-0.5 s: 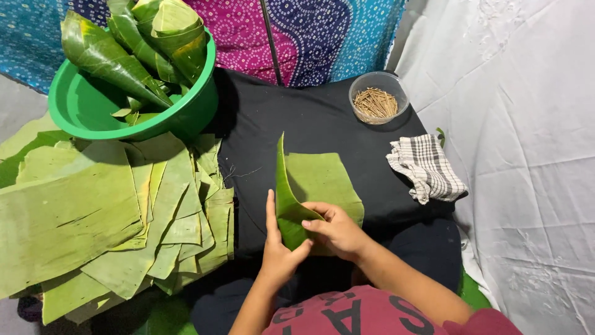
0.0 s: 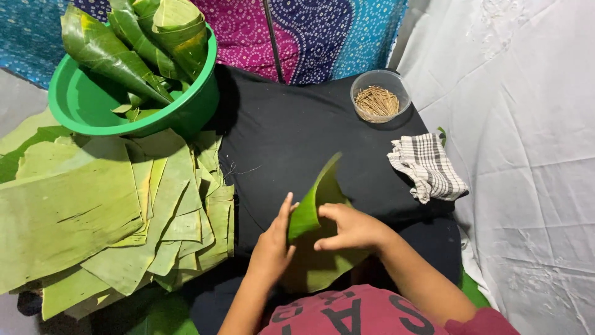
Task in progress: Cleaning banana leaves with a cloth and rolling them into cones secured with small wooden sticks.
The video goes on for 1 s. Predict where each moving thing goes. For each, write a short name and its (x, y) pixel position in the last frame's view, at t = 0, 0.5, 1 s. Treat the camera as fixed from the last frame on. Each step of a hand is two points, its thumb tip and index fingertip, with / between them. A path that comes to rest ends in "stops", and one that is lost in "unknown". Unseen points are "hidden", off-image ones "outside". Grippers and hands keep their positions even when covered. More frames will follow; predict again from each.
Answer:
left hand: (290, 248)/(288, 198) (289, 248)/(293, 213) (285, 248)/(282, 213)
right hand: (321, 247)/(315, 226) (322, 230)/(311, 224) (335, 207)/(328, 196)

